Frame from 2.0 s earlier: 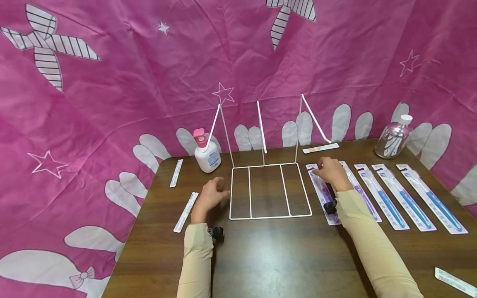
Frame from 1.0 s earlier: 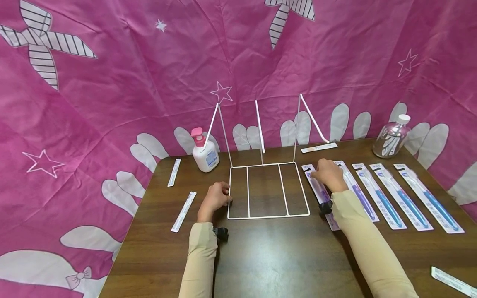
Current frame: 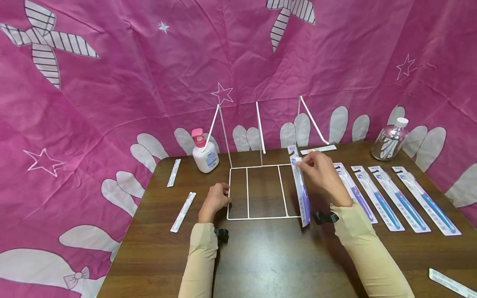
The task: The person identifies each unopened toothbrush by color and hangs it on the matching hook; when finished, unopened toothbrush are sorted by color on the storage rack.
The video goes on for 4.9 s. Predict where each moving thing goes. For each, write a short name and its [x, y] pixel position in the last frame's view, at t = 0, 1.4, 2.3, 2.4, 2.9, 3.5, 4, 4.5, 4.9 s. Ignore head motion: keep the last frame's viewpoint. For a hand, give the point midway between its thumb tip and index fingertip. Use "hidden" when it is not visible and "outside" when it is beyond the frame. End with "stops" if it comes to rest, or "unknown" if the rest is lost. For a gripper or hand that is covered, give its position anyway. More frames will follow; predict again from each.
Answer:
purple packaged toothbrush: [300, 187] [276, 187] [269, 173] [269, 170] [262, 160] [262, 147] [259, 138] [258, 134] [257, 132]
right hand: [299, 165] [276, 174] [268, 162] [267, 160] [261, 149] [259, 134] [258, 124] stops

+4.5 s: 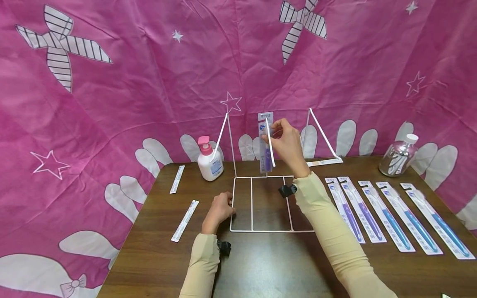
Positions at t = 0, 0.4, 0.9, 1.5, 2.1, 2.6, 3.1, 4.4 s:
purple packaged toothbrush: [345, 210] [345, 210] [345, 210] [345, 210] [345, 210] [338, 205] [341, 202] [347, 177]
right hand: [266, 133] [268, 135] [282, 151] [311, 176] [335, 186] [339, 184] [339, 184] [353, 153]

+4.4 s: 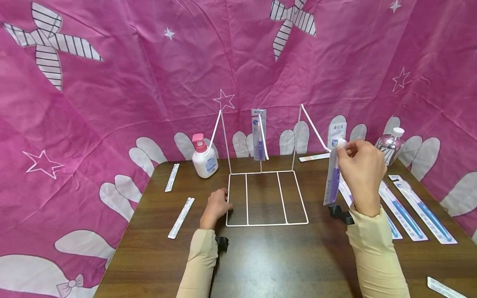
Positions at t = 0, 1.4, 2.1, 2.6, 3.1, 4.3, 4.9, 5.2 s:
purple packaged toothbrush: [334, 166] [334, 168] [292, 181] [279, 189] [274, 191] [265, 171] [261, 156] [261, 152]
right hand: [342, 147] [345, 155] [293, 165] [274, 173] [269, 174] [263, 154] [260, 138] [259, 133]

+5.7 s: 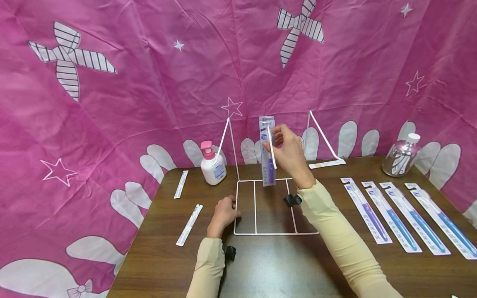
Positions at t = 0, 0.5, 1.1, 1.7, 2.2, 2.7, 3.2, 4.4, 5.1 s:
purple packaged toothbrush: [366, 210] [366, 210] [366, 210] [366, 210] [366, 210] [360, 202] [367, 201] hidden [382, 178]
right hand: [267, 139] [270, 141] [301, 165] [339, 177] [352, 185] [356, 186] [357, 180] [365, 156] [363, 165]

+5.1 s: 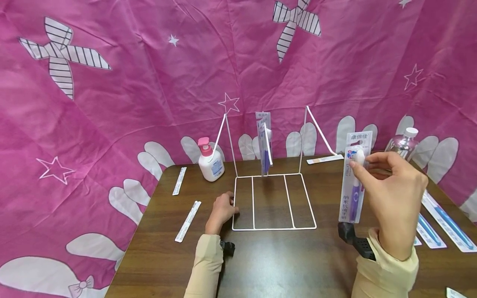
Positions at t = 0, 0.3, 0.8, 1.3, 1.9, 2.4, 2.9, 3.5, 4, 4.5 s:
purple packaged toothbrush: [354, 179] [338, 185] [313, 190] [288, 195] [278, 193] [276, 188] [271, 172] [267, 157] [265, 152] [265, 151]
right hand: [358, 161] [345, 168] [320, 171] [284, 180] [274, 181] [272, 177] [268, 158] [265, 142] [268, 143] [283, 161]

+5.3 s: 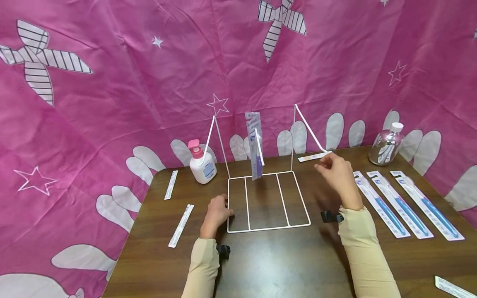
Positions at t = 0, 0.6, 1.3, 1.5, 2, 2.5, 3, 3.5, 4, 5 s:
blue packaged toothbrush: [381, 204] [381, 204] [381, 204] [368, 191] [363, 187] [354, 174] hidden hidden [338, 176] [324, 188]
right hand: [318, 164] [358, 173] [365, 184] [365, 186] [369, 186] [371, 174] [362, 166] [358, 159] [349, 162] [327, 168]

